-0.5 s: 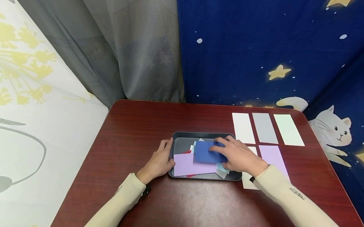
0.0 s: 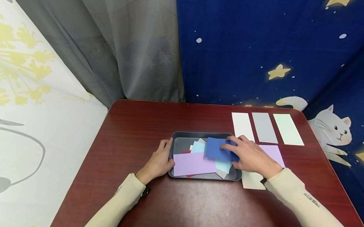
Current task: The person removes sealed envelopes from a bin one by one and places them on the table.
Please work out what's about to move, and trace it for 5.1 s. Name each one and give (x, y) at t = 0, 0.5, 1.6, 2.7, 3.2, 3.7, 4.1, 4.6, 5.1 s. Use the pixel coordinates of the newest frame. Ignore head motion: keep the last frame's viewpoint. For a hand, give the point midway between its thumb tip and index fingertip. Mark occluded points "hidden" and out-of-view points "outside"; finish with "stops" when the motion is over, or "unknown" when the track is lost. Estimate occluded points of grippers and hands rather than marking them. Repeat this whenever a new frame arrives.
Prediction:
dark blue envelope: (226, 151) (241, 149) (280, 159) (302, 168) stops
right hand: (224, 155) (238, 155) (274, 157) (296, 168) (296, 168) (295, 164) (271, 155) (235, 150) (232, 147)

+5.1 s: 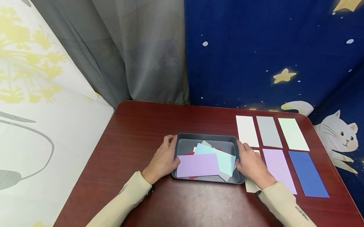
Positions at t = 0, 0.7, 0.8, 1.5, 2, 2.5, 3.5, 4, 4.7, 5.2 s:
lavender envelope: (198, 165) (198, 165) (198, 165) (197, 164) (197, 162) (198, 156) (184, 139) (174, 132) (171, 127) (170, 127)
left hand: (175, 147) (198, 166) (198, 166) (198, 165) (199, 163) (199, 158) (182, 140) (173, 130) (169, 123) (168, 121)

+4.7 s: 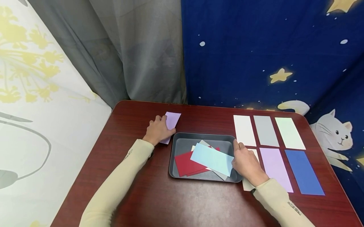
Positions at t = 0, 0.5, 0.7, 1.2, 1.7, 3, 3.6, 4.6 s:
light blue envelope: (212, 160) (212, 160) (212, 160) (212, 160) (212, 160) (212, 160) (213, 161) (208, 153)
left hand: (166, 123) (166, 122) (166, 122) (167, 121) (165, 121) (212, 160) (209, 162) (206, 155)

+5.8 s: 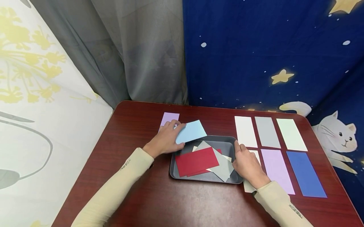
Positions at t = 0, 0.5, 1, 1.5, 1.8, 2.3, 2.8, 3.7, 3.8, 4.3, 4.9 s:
light blue envelope: (185, 134) (175, 128) (165, 127) (156, 125) (153, 126) (148, 125) stops
left hand: (181, 134) (170, 128) (160, 125) (153, 124) (150, 123) (145, 123) (146, 125) (182, 139) (185, 145) (192, 160) (194, 163)

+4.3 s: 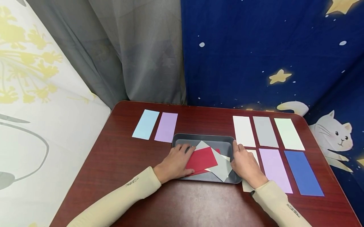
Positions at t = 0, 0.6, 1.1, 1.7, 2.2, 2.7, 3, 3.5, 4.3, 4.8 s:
red envelope: (196, 161) (196, 162) (195, 160) (195, 156) (190, 146) (178, 136) (170, 131) (153, 126) (132, 119) (124, 123)
left hand: (191, 160) (192, 162) (192, 162) (192, 157) (186, 147) (173, 135) (165, 131) (148, 125) (129, 119) (121, 122)

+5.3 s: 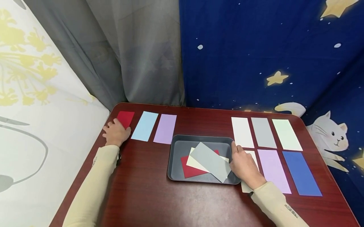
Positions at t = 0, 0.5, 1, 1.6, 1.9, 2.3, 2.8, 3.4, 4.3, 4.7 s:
gray envelope: (210, 162) (210, 162) (210, 162) (210, 162) (210, 162) (211, 163) (207, 166) (205, 162) (195, 149) (179, 146)
left hand: (118, 125) (135, 123) (160, 126) (189, 139) (202, 153) (206, 166) (203, 167) (202, 163) (193, 150) (178, 146)

